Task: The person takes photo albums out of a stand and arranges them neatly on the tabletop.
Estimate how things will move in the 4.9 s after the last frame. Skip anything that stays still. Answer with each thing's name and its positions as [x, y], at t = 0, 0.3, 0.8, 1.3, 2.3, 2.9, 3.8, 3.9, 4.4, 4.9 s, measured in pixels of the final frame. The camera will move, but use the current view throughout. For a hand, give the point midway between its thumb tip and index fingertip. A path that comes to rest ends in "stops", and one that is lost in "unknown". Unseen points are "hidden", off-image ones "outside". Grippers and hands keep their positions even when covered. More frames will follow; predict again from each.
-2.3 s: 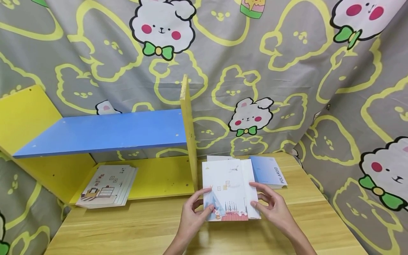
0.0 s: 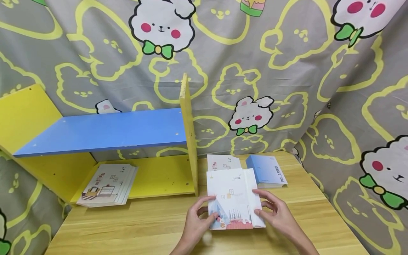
stack of white photo albums with tent illustration: [235, 200] [235, 201] [238, 202] [241, 204] [248, 206] [253, 207] [259, 209] [260, 209] [262, 210] [266, 210]
left hand: [218, 209] [219, 210] [220, 212] [223, 213] [230, 215] [235, 215] [242, 217] [242, 218] [244, 217] [249, 218]
right hand: [254, 202] [255, 203] [257, 205] [261, 207] [269, 209] [274, 209] [281, 211] [281, 212] [284, 213] [288, 213]

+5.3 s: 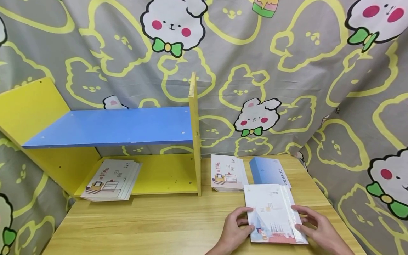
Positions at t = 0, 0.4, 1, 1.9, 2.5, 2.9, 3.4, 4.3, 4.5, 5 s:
stack of white photo albums with tent illustration: [273, 214] [275, 215] [281, 216] [287, 217] stops
left hand: [255, 221] [258, 222] [264, 223] [269, 223] [271, 223] [272, 224] [273, 223] [275, 224] [273, 226] [268, 226]
right hand: [294, 218] [298, 219] [304, 220] [310, 222] [311, 223] [312, 224] [312, 223] [313, 226] [313, 224] [304, 215]

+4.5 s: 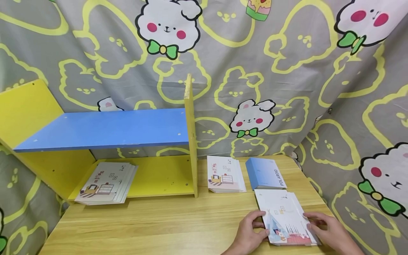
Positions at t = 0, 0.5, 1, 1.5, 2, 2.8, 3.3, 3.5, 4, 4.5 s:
left hand: [269, 225] [264, 226] [257, 221] [249, 215] [236, 204] [222, 199] [209, 198] [205, 197] [196, 195] [183, 193]
right hand: [308, 223] [299, 214] [289, 204] [281, 194] [274, 192] [260, 191] [247, 189] [244, 188] [233, 188] [223, 189]

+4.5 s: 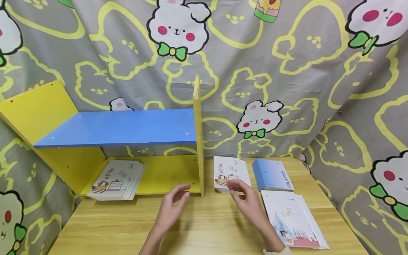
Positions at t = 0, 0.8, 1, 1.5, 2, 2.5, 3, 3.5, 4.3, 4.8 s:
left hand: [190, 192] [174, 189] [170, 189] [155, 188] [142, 186] [130, 184] [122, 187] [112, 188] [93, 191] [90, 190]
right hand: [230, 189] [216, 191] [212, 191] [202, 192] [191, 195] [181, 195] [171, 199] [162, 204] [151, 199] [145, 197]

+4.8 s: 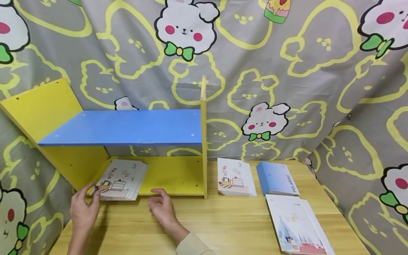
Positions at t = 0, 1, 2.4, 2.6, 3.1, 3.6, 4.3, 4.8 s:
stack of white photo albums with room illustration: [120, 179] [120, 179] [122, 179] [121, 180] [121, 182] [121, 184] [121, 187] [124, 188]
left hand: [92, 190] [96, 190] [103, 189] [102, 191] [101, 194] [102, 196] [102, 198] [107, 199]
right hand: [148, 198] [136, 196] [133, 194] [132, 195] [133, 198] [135, 200] [139, 200] [143, 197]

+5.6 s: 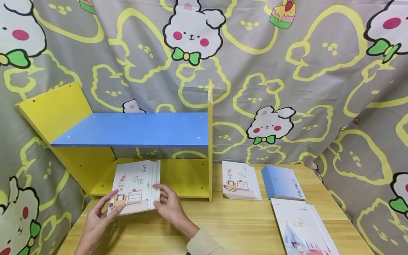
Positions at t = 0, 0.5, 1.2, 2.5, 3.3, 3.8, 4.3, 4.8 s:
stack of white photo albums with room illustration: [135, 187] [135, 188] [135, 189] [137, 186] [140, 183] [144, 180] [148, 179] [154, 175]
left hand: [118, 200] [117, 201] [118, 202] [117, 200] [121, 199] [126, 197] [132, 195] [138, 191]
right hand: [152, 197] [153, 198] [154, 197] [159, 198] [163, 197] [168, 195] [172, 193] [179, 191]

